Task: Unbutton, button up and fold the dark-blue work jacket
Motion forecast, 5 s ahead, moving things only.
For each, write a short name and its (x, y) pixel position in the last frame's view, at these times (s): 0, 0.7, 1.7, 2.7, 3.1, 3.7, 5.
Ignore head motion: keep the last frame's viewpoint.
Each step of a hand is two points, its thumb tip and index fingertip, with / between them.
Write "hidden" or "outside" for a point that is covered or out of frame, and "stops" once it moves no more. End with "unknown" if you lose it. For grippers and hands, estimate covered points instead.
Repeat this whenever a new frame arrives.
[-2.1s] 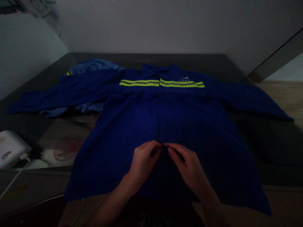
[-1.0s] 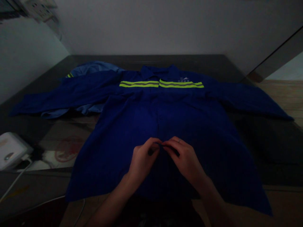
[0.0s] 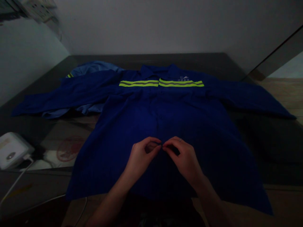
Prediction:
left hand: (160, 147)/(161, 143) (159, 148)/(162, 141) (159, 149)/(161, 138) (158, 150)/(159, 152) (159, 147)/(159, 152) (158, 152)/(157, 155) (149, 153)/(154, 148)
right hand: (165, 146)/(163, 148) (168, 146)/(163, 149) (166, 145)/(162, 149) (164, 145)/(164, 147) (164, 145)/(164, 147) (167, 148)/(165, 149) (158, 176)/(156, 168)

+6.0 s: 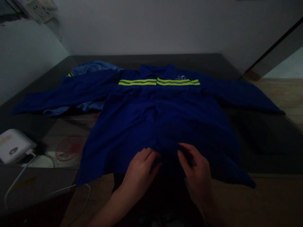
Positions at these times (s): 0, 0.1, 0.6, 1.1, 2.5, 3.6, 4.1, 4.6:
left hand: (158, 163)/(161, 159) (159, 163)/(161, 158) (158, 160)/(160, 162) (157, 159)/(159, 161) (158, 159)/(161, 161) (153, 161)/(156, 159) (159, 158)/(158, 153) (157, 159)/(158, 151)
right hand: (179, 152)/(177, 147) (176, 153)/(174, 150) (170, 158)/(171, 155) (171, 159)/(165, 157) (172, 157)/(165, 158) (164, 159)/(162, 161) (165, 159)/(161, 162) (166, 158)/(162, 157)

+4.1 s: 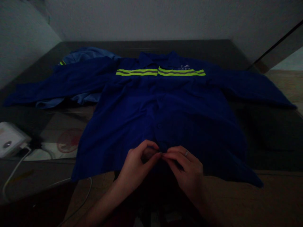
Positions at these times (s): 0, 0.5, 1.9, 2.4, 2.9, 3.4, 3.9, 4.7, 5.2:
left hand: (160, 154)/(159, 149) (158, 155)/(158, 147) (98, 170)/(101, 164) (86, 171)/(92, 159) (73, 172)/(77, 162) (41, 169)/(45, 165) (64, 172)/(72, 166) unknown
right hand: (166, 156)/(161, 158) (167, 154)/(163, 153) (220, 168)/(219, 163) (246, 174)/(245, 163) (248, 170)/(253, 160) (283, 172)/(283, 159) (272, 181)/(270, 164) unknown

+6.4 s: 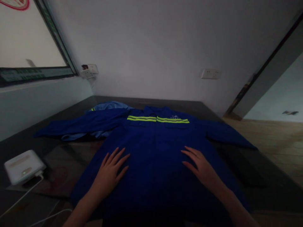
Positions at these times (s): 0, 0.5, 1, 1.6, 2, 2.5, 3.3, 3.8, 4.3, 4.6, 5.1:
left hand: (125, 166)/(129, 156) (122, 173)/(127, 158) (151, 118)/(154, 116) (154, 120)/(157, 117) (154, 120)/(156, 116) (151, 117)/(151, 113) stops
right hand: (185, 163)/(183, 153) (176, 168)/(173, 153) (165, 120)/(163, 119) (161, 118)/(158, 116) (158, 121)/(156, 119) (150, 104)/(150, 105) (147, 106)/(147, 106) stops

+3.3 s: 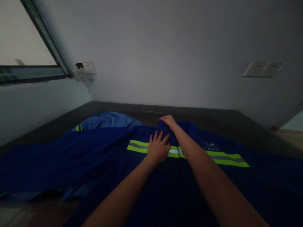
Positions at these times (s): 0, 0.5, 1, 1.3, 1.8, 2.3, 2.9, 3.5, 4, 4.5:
left hand: (169, 144)/(169, 134) (169, 144)/(169, 134) (168, 144)/(166, 132) (168, 144)/(166, 132) (169, 144)/(167, 133) (157, 136)/(155, 129) (157, 135)/(158, 128) (167, 143)/(167, 134) (174, 149)/(179, 139) (175, 150)/(176, 140)
right hand: (159, 119)/(160, 118) (160, 119)/(160, 119) (158, 118)/(159, 116) (159, 121)/(160, 117) (159, 119)/(159, 119) (161, 122)/(162, 120) (183, 117)/(183, 116) (191, 123)/(188, 122) (181, 134)/(181, 128) (179, 143)/(177, 133)

